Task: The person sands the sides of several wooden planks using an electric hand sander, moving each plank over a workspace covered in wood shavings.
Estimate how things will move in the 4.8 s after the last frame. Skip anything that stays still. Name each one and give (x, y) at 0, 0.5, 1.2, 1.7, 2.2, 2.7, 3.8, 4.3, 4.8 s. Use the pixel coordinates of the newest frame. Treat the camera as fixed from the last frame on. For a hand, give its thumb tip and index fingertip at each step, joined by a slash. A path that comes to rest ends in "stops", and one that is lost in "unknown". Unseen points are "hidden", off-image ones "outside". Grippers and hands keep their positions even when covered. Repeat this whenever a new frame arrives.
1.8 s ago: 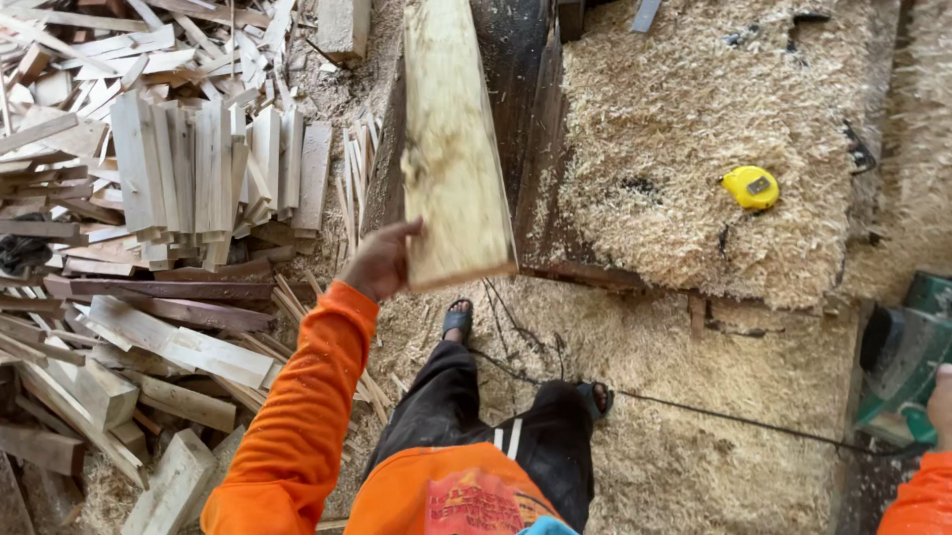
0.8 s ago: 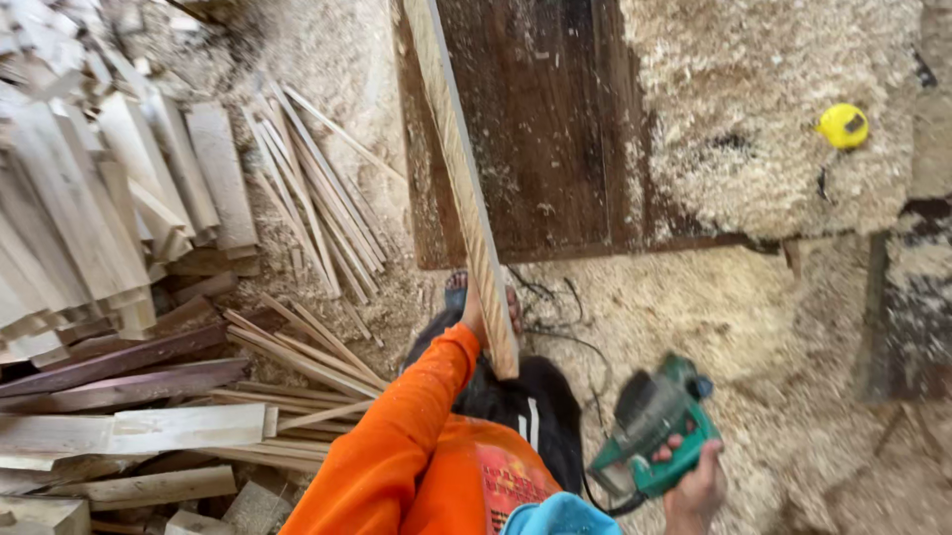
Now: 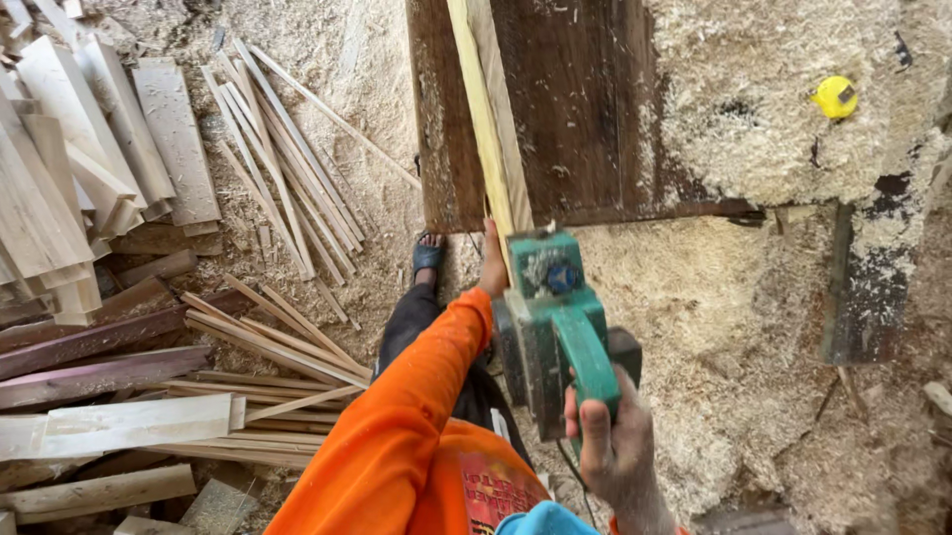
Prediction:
long pale wooden plank: (491, 111) (500, 141) (497, 103) (523, 159) (515, 153) (500, 124) (500, 140) (508, 141) (503, 123)
green electric hand planer (sander): (562, 334) outside (453, 340) outside outside (697, 477) (448, 99) outside (545, 4)
left hand: (483, 214)/(547, 225) (488, 233)/(534, 240) (484, 227)/(532, 232) (499, 275)/(544, 283) (490, 249)/(536, 257) (476, 220)/(518, 227) (491, 257)/(527, 261) (478, 258)/(519, 265) (477, 255)/(525, 271)
right hand: (592, 393)/(575, 367) outside (578, 431)/(565, 391) outside outside outside/(745, 484) (511, 123)/(504, 141) outside unknown

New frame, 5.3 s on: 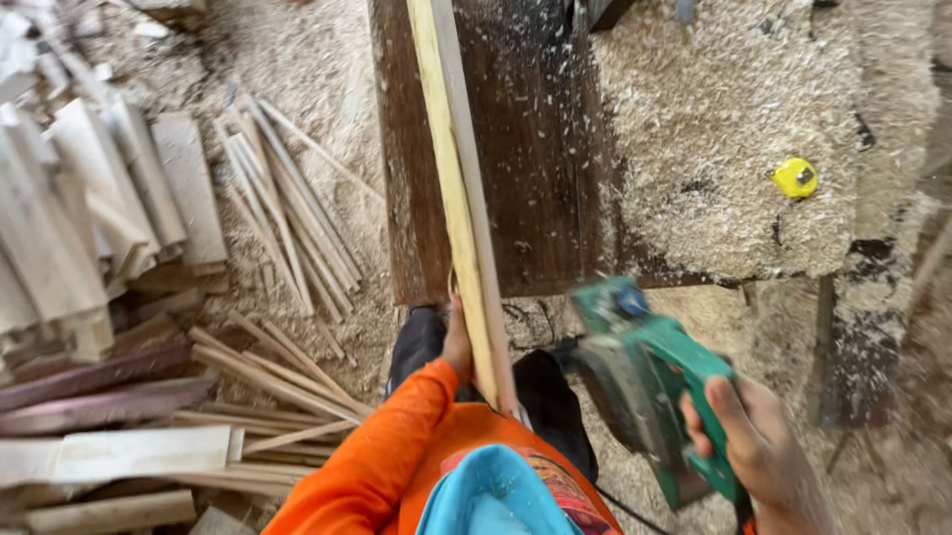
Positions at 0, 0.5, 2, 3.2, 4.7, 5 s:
long pale wooden plank: (461, 186) (448, 227) (452, 218) (522, 262) (560, 163) (561, 139)
green electric hand planer (sander): (654, 386) (863, 503) (917, 297) stops
left hand: (452, 303)/(496, 313) (456, 340)/(448, 357) (453, 337)/(442, 355) (511, 273)/(478, 218) (543, 148)/(515, 101) (550, 177)/(512, 129)
right hand: (717, 380)/(684, 396) (821, 472)/(818, 484) (798, 287)/(755, 293) (564, 441)/(553, 428) (596, 320)/(577, 330) (569, 310)/(538, 337)

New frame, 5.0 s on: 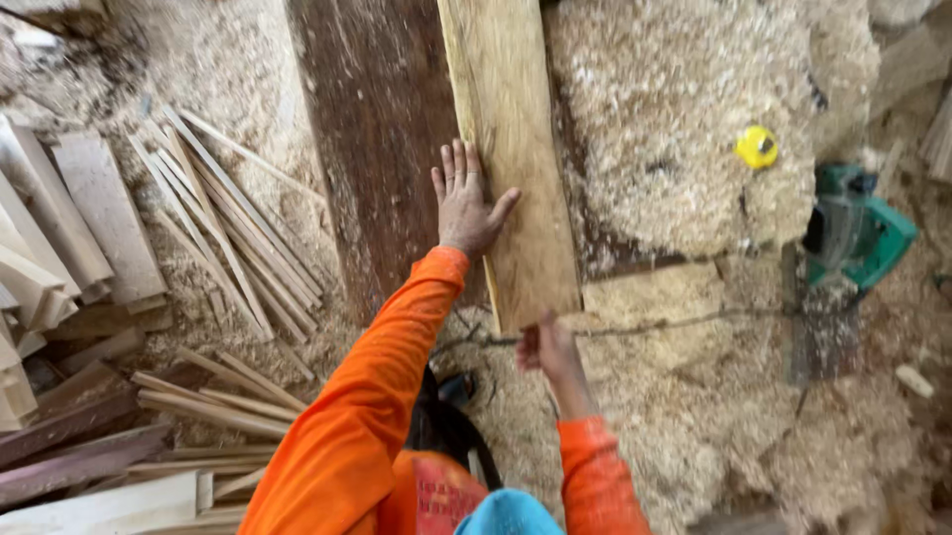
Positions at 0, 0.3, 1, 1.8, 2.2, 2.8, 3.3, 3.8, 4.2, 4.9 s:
long pale wooden plank: (515, 141) (495, 138) (493, 44) outside outside outside outside outside (429, 79) (367, 101)
green electric hand planer (sander): (854, 230) (854, 230) (854, 230) (854, 230) (854, 230) (854, 230) (854, 230) (854, 230) (854, 230) (782, 200)
left hand: (511, 185)/(463, 138) (495, 188)/(451, 146) (490, 81)/(444, 36) (459, 151)/(429, 116) (442, 138)/(433, 115) (435, 108)/(409, 85) (433, 107)/(412, 79) (395, 93)/(372, 53) (445, 269)/(402, 227) (419, 267)/(379, 306)
right hand: (549, 311)/(522, 339) (529, 305)/(517, 339) (525, 206)/(516, 240) (514, 113)/(497, 145) (508, 36)/(492, 74) outside outside (370, 16)/outside (663, 264)/(672, 254) (792, 209)/(786, 213)

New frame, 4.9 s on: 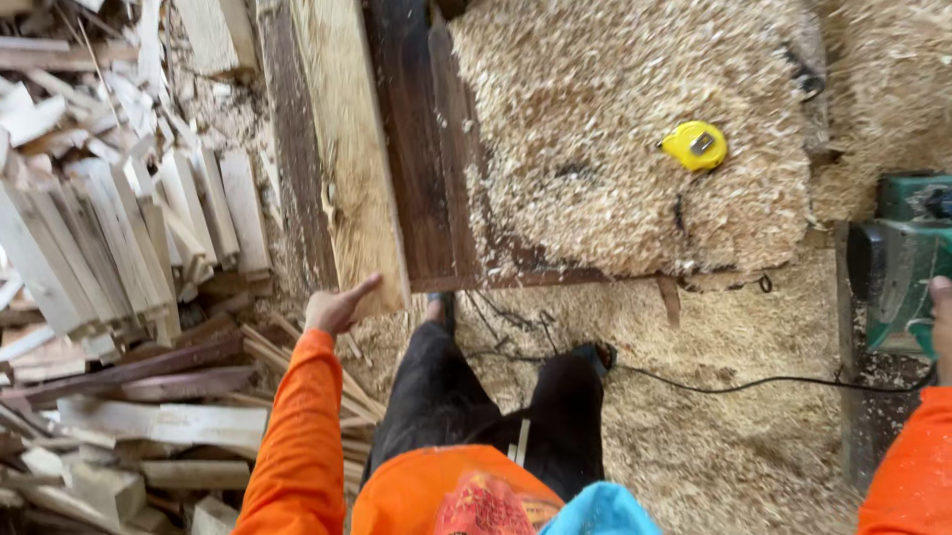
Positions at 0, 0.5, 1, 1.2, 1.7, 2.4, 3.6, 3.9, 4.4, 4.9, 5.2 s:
long pale wooden plank: (345, 134) (394, 165) (403, 184) (392, 190) (406, 210) (408, 210) (431, 203) (402, 182) (335, 164) (299, 175) (315, 184)
green electric hand planer (sander): (907, 267) (613, 523) (481, 486) (407, 472) (283, 444) (142, 266) outside (221, 167) (718, 510) (869, 243) (831, 250)
left hand: (375, 283)/(348, 314) (395, 326)/(410, 334) (384, 312)/(394, 320) (383, 290)/(424, 295) (395, 288)/(440, 295) (405, 335)/(432, 335) (400, 325)/(438, 332) (384, 307)/(422, 321) (333, 286)/(346, 321) (316, 302)/(318, 338) (314, 291)/(303, 313)
right hand: (918, 282)/(921, 289) (666, 495)/(650, 500) (503, 492)/(518, 484) (441, 527)/(448, 505) (290, 529)/(335, 504) (187, 289)/(249, 290) outside (323, 178)/(356, 209) (714, 468)/(727, 501) (895, 217)/(921, 230) (770, 333)/(781, 334)

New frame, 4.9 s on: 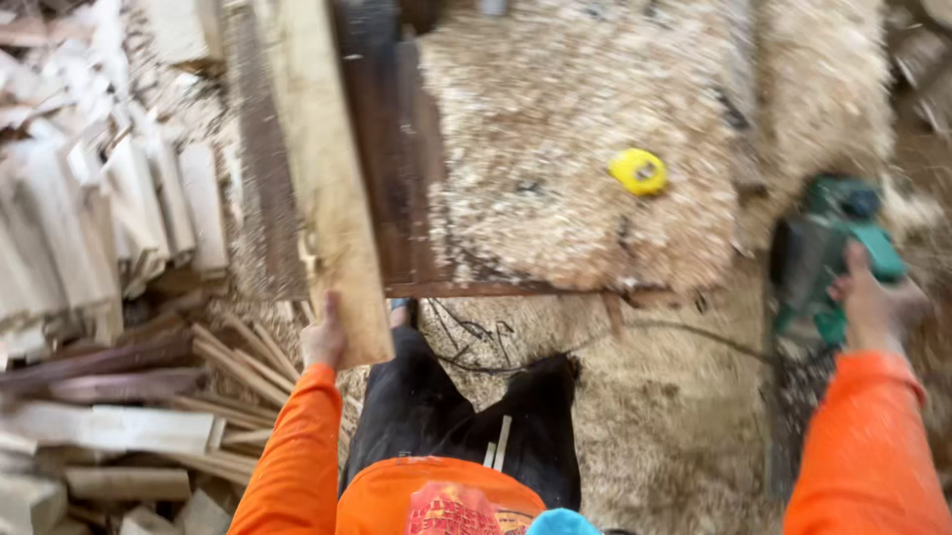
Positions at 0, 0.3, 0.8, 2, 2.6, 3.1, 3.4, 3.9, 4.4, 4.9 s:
long pale wooden plank: (323, 171) (344, 181) (364, 179) (405, 173) (399, 141) (397, 94) (398, 70) (399, 45) outside outside
green electric hand planer (sander): (833, 267) (807, 266) stops
left hand: (332, 292)/(326, 327) (336, 280)/(320, 301) (345, 200)/(320, 160) (390, 163)/(376, 126) (388, 205)/(369, 166) (396, 156)/(379, 119) (396, 129)/(380, 93) (390, 154)/(378, 117) (362, 105)/(354, 76) (351, 108)/(347, 85)
right hand: (854, 248)/(875, 261) (747, 342)/(756, 343) (391, 378)/(401, 371) (399, 323)/(418, 329) (392, 304)/(384, 333) (393, 240)/(383, 270) (395, 218)/(383, 246) (407, 190)/(397, 218) (421, 95)/(411, 122) (438, 20)/(425, 51)

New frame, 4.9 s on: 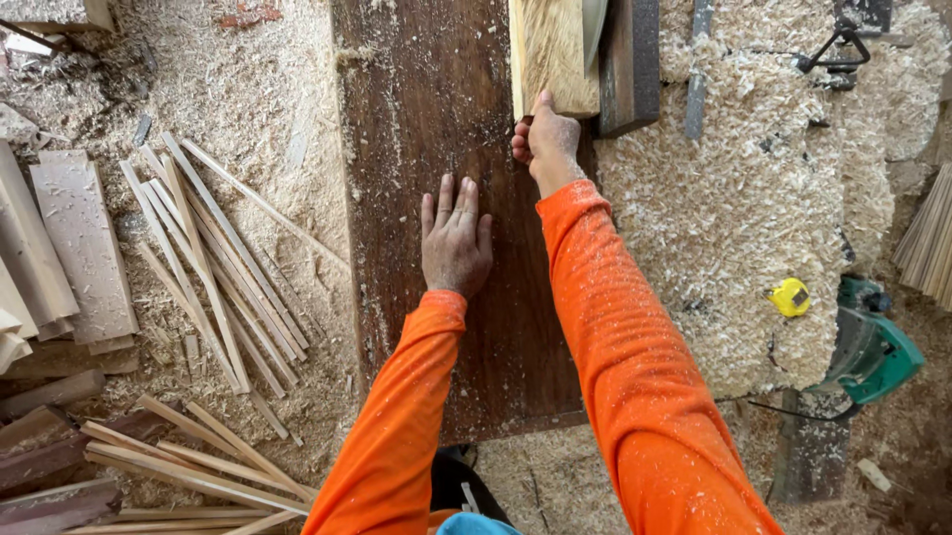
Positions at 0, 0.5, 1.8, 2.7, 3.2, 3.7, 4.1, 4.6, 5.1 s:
long pale wooden plank: (550, 18) outside (450, 156) (565, 255) (471, 230) (455, 285) (464, 285) (500, 305) (478, 296)
green electric hand planer (sander): (869, 345) (869, 345) (903, 269) (696, 436) (600, 484) outside (541, 529) (497, 277) outside
left hand: (485, 216)/(469, 181) (496, 214)/(479, 176) (482, 310)/(419, 291) (499, 396)/(595, 348) (476, 313)/(548, 316) (459, 387)/(494, 406) (490, 424)/(522, 428) (490, 417)/(512, 414) (480, 394)/(511, 382)
right hand: (548, 89)/(526, 121) outside/(447, 19) (869, 335)/(905, 336) (765, 411)/(782, 413) (620, 480)/(620, 469) outside outside (546, 264)/(522, 258) outside

